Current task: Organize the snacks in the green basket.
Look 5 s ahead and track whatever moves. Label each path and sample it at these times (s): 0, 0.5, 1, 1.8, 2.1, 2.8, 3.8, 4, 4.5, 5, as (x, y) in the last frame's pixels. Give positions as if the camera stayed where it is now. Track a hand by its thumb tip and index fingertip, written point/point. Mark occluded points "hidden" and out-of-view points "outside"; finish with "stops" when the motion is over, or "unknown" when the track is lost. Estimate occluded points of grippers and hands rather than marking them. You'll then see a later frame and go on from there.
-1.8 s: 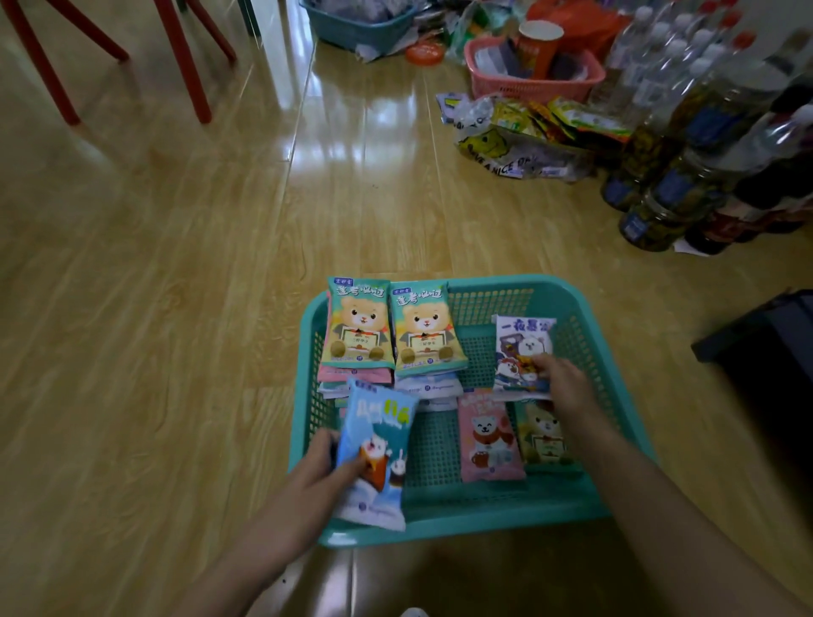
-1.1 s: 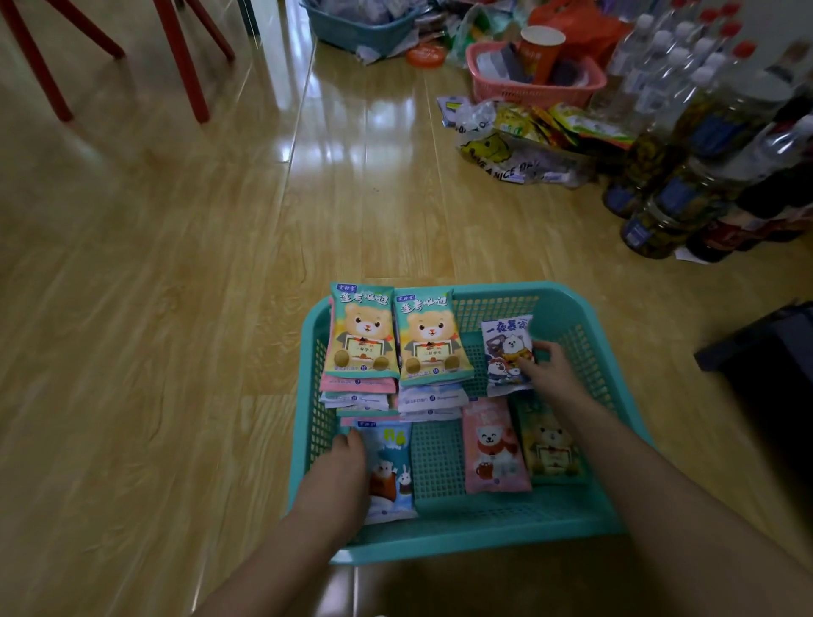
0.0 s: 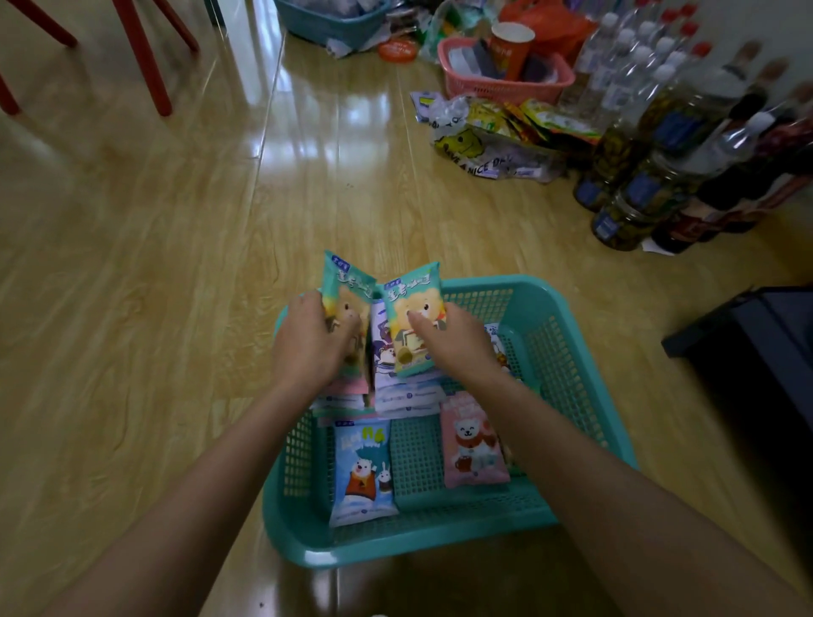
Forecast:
green bear snack packet: (347, 312) (460, 394) (527, 424) (539, 428) stops
green bear snack packet: (415, 318) (533, 420) (553, 430) hidden hidden hidden hidden hidden hidden hidden
pink bear snack packet: (352, 384) (352, 384) (352, 384) (352, 384) (341, 340) (414, 415) (475, 440) (472, 446) stops
white and purple snack packet: (385, 343) (385, 343) (385, 343) (385, 343) (401, 337) (491, 348) (483, 352) (497, 351) stops
green bear snack packet: hidden hidden hidden hidden hidden (336, 349) (336, 349) (336, 349) (339, 351) (328, 334)
blue snack packet: hidden hidden hidden hidden hidden (414, 344) (414, 344) (414, 344) (395, 363) (368, 473)
left hand: (359, 312)/(333, 312) (436, 398)/(449, 398) (517, 432)/(500, 432) (353, 332)/(333, 322) (358, 348)/(315, 341) (413, 408)/(416, 399) (464, 433)/(442, 454) (401, 395)/(387, 428) (357, 354)/(311, 336) (341, 328)/(343, 330)
right hand: (410, 307)/(419, 320) (538, 420)/(549, 414) (585, 395)/(581, 395) (431, 337)/(444, 332) (394, 347)/(432, 331) (507, 341)/(512, 350) (482, 322)/(477, 330) (411, 341)/(434, 346) (396, 356)/(417, 366) (377, 459)/(398, 475)

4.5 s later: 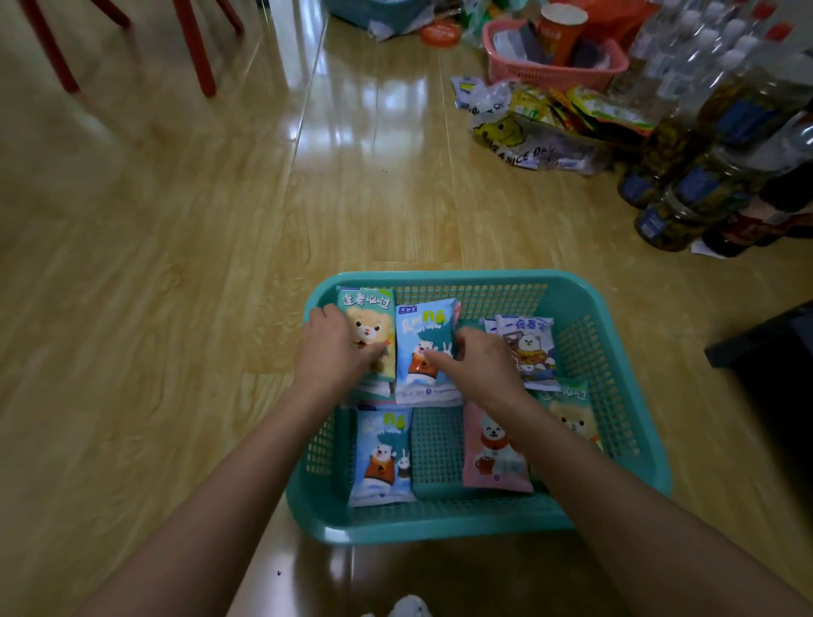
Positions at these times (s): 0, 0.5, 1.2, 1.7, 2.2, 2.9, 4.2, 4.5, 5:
green bear snack packet: (367, 336) (358, 317) (478, 385) (579, 431) stops
blue snack packet: (426, 350) (391, 458) (376, 450) (376, 450) (376, 450) (376, 450) hidden hidden hidden
pink bear snack packet: hidden (429, 345) (429, 345) (429, 345) (429, 345) (491, 365) (491, 448) stops
blue snack packet: hidden (362, 345) (362, 345) (362, 345) (367, 340) (371, 346) (372, 453) stops
pink bear snack packet: hidden hidden hidden hidden hidden (423, 347) (423, 347) (420, 345) (476, 353)
left hand: (384, 340)/(340, 319) (370, 312)/(372, 314) (468, 377)/(476, 384) (583, 432)/(541, 436) (372, 341)/(345, 318) (381, 348)/(340, 313) (362, 362)/(356, 353) (379, 349)/(352, 317) (379, 341)/(346, 308)
right hand: (423, 344)/(444, 356) (399, 445)/(419, 463) (544, 398)/(538, 393) (607, 380)/(599, 376) (431, 351)/(457, 345) (494, 359)/(492, 365) (411, 339)/(446, 314) (406, 348)/(449, 322) (480, 340)/(483, 352)

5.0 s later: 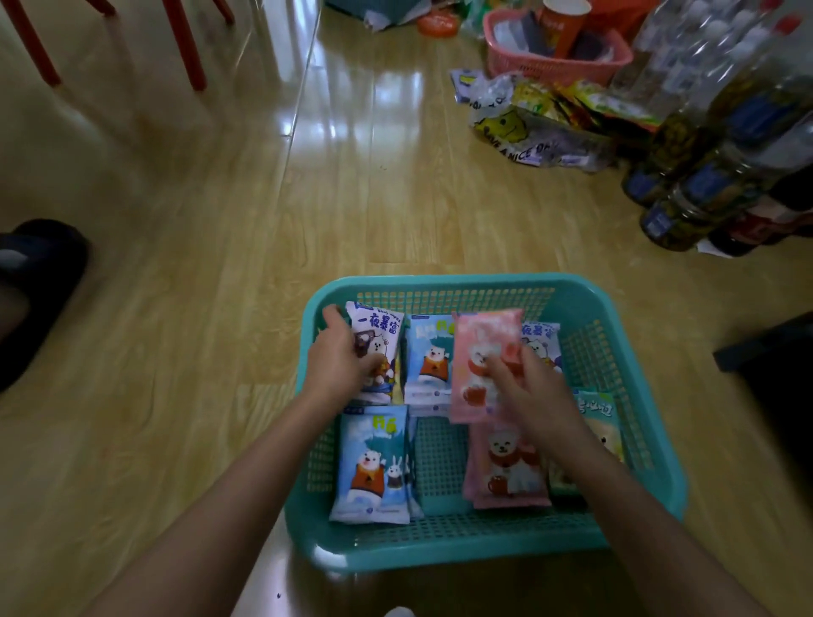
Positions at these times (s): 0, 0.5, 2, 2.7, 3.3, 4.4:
pink bear snack packet: (485, 365) (520, 448) (510, 466) stops
white and purple snack packet: (376, 350) (450, 353) (536, 345) stops
blue snack packet: (431, 360) hidden (431, 353) (366, 462) (373, 460) (373, 460)
green bear snack packet: hidden (372, 358) (379, 353) (304, 353) (558, 429) (601, 437)
left hand: (381, 350)/(346, 315) (444, 348)/(446, 359) (391, 362)/(358, 346) (302, 353)/(303, 350) (549, 438)/(546, 426) (382, 363)/(353, 345)
right hand: (489, 350)/(491, 362) (514, 427)/(535, 392) (423, 352)/(455, 342) (371, 448)/(399, 436) (621, 374)/(622, 381) (424, 365)/(452, 351)

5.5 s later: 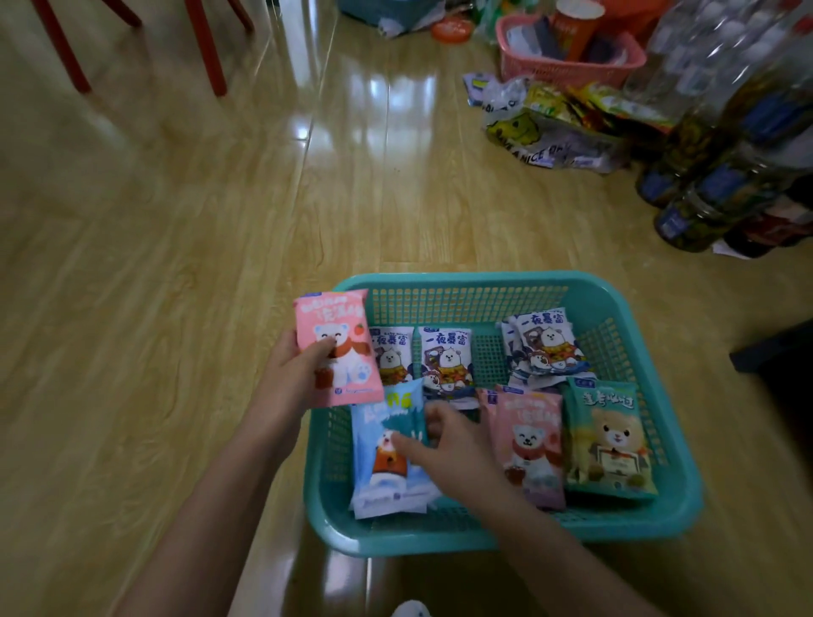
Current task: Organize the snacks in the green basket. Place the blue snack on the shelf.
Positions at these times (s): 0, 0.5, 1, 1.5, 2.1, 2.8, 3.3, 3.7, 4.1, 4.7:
green plastic basket: (495, 410) (495, 410) (495, 410) (495, 410) (495, 410) (495, 410) (495, 410) (495, 410) (495, 410) (509, 337)
pink bear snack packet: (338, 347) (382, 381) (544, 447) (533, 442) stops
white and purple snack packet: (393, 354) (393, 354) (393, 354) (393, 354) (396, 349) (449, 321) (585, 321) (595, 338) hidden hidden
white and purple snack packet: (447, 365) (447, 365) (447, 365) (447, 365) (441, 362) (564, 339) (579, 370) hidden hidden hidden
left hand: (332, 337)/(336, 322) (366, 372)/(382, 364) (535, 430)/(528, 444) (402, 337)/(380, 337) (413, 371)/(384, 355) (443, 307)/(440, 315) (572, 317)/(554, 313) (578, 311)/(544, 307) (334, 378)/(304, 366) (301, 371)/(322, 351)
right hand: (387, 435)/(407, 427) (430, 398)/(457, 416) (599, 362)/(610, 378) (479, 348)/(485, 341) (430, 376)/(470, 339) (562, 331)/(591, 325) (638, 343)/(634, 334) (668, 364)/(669, 354) (647, 391)/(634, 380) (726, 348)/(702, 321)

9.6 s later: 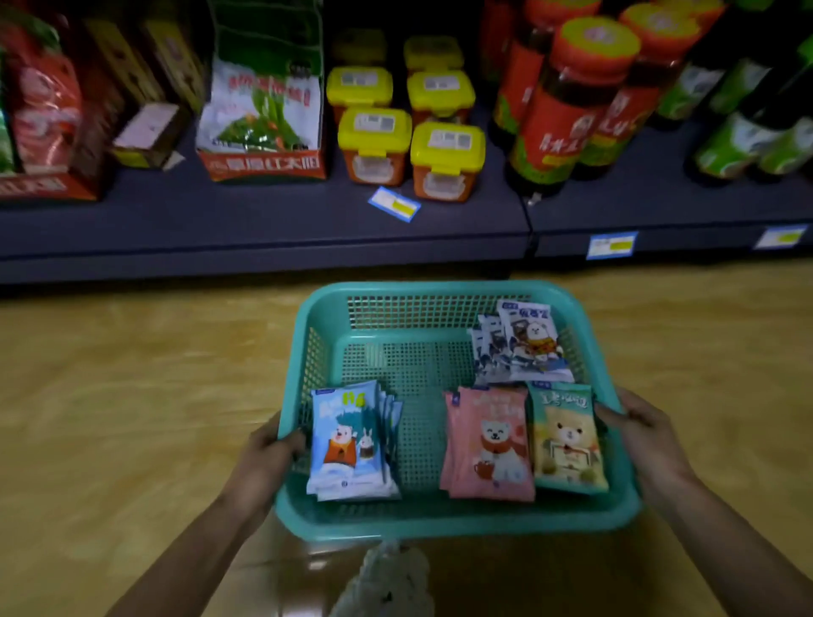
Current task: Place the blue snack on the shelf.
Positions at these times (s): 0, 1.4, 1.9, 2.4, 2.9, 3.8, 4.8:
stack of blue snack packets: hidden (399, 412) (484, 405) (479, 389) hidden hidden hidden
stack of blue snack packets: hidden (356, 449) (382, 441) (389, 426) hidden hidden hidden
left hand: (297, 450)/(319, 428) (336, 447)/(338, 432) (409, 444)/(369, 433) (409, 429)/(387, 407) unknown
right hand: (591, 406)/(586, 389) (377, 404)/(391, 391) (466, 395)/(474, 379) (460, 377)/(480, 357) unknown

